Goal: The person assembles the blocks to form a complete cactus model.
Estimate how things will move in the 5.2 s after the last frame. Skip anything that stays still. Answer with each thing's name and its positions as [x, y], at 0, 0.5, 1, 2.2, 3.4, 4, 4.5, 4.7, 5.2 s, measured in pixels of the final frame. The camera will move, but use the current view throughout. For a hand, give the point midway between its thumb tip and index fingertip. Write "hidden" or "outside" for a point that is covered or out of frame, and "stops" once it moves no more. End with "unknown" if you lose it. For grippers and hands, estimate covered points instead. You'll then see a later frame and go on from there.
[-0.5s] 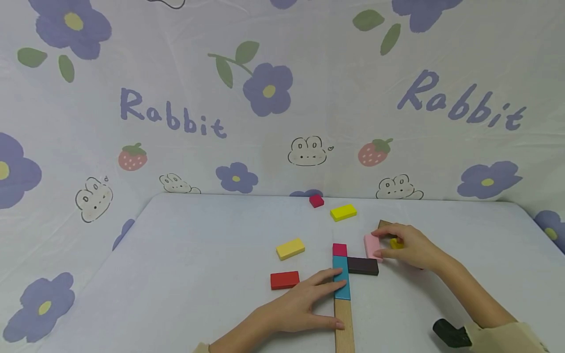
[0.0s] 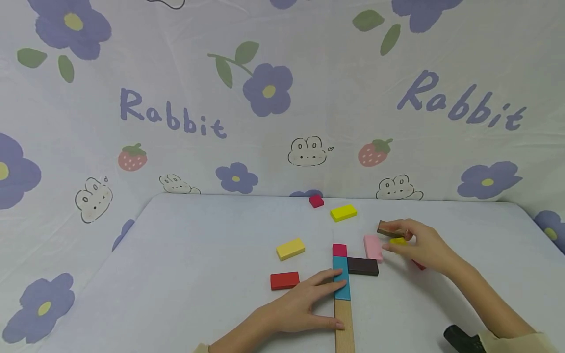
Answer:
magenta rectangular block: [419, 265] [419, 265] [428, 258] [425, 256] [399, 236] [387, 228] [377, 224] [374, 223] [372, 223]
right hand: [378, 232] [409, 236] [422, 242] [418, 247] [393, 231] [381, 224] [373, 221] [370, 218] [367, 218]

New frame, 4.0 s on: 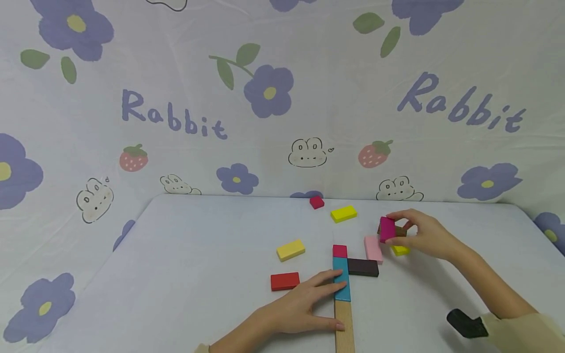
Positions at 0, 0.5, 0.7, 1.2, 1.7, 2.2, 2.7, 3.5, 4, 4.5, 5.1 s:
magenta rectangular block: [387, 229] [378, 225] [374, 224] [372, 224] stops
brown wood-grain block: [399, 231] [399, 231] [399, 231] [399, 231] [399, 231] [399, 231] [399, 231] [399, 231] [388, 228] stops
right hand: [381, 225] [373, 222] [370, 219] [367, 219] [367, 221] [367, 220] [365, 220] [377, 219] [380, 223] [382, 219] [385, 221]

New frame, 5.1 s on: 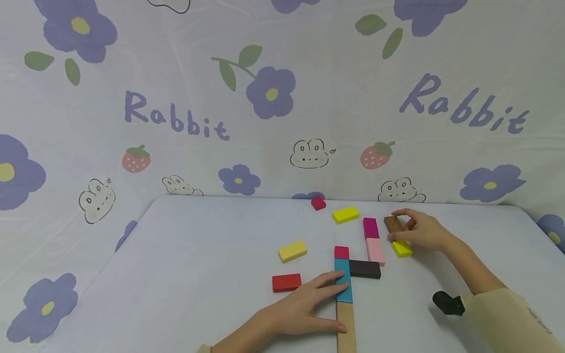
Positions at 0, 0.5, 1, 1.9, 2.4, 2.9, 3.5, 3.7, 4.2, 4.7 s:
brown wood-grain block: [394, 227] [395, 225] [392, 220] [375, 218] [361, 222] [349, 228] [343, 232] stops
right hand: [387, 222] [387, 223] [385, 218] [370, 216] [357, 219] [347, 223] [339, 228] stops

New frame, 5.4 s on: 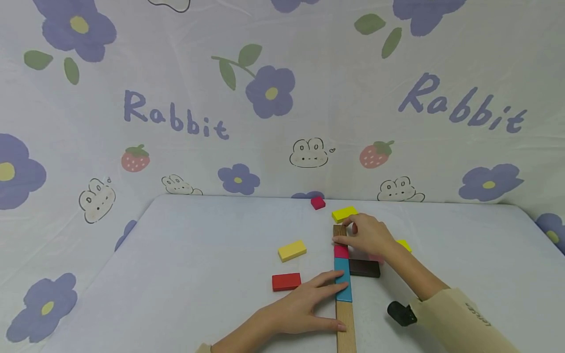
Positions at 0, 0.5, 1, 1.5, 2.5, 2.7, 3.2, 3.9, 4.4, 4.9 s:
right hand: [338, 229] [340, 225] [345, 214] [347, 211] [343, 209] stops

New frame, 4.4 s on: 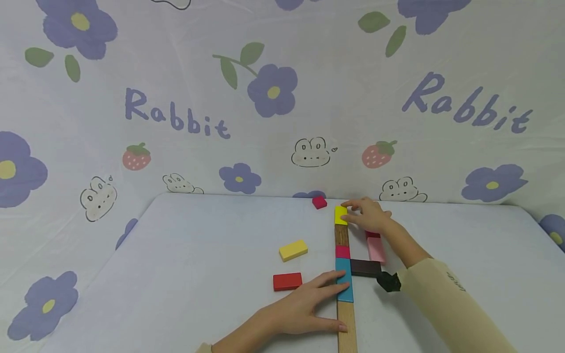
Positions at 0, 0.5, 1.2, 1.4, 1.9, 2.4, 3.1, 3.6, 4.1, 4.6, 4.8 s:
small yellow square block: [403, 250] [403, 250] [403, 250] [403, 250] [403, 250] [403, 250] [404, 247] [404, 246] [403, 240] [394, 229] [389, 223]
right hand: [342, 209] [341, 209] [344, 208] [349, 206] [368, 212] [383, 228] [396, 242] [396, 242] [395, 236] [387, 226] [382, 221]

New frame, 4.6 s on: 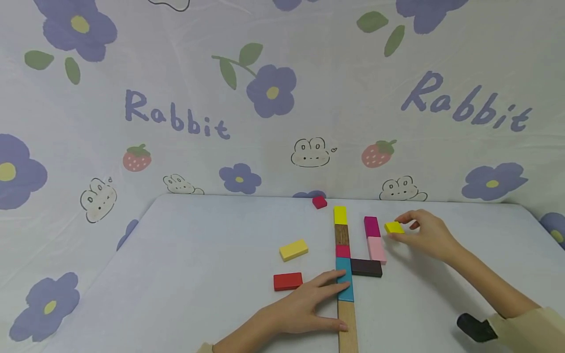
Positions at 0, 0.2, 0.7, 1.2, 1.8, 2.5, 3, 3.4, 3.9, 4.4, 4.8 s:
small yellow square block: [394, 228] [388, 222] [373, 210] [365, 207] [357, 204] [349, 199] [343, 198] [340, 198] stops
right hand: [387, 225] [382, 220] [368, 210] [361, 206] [354, 203] [348, 198] [343, 198] stops

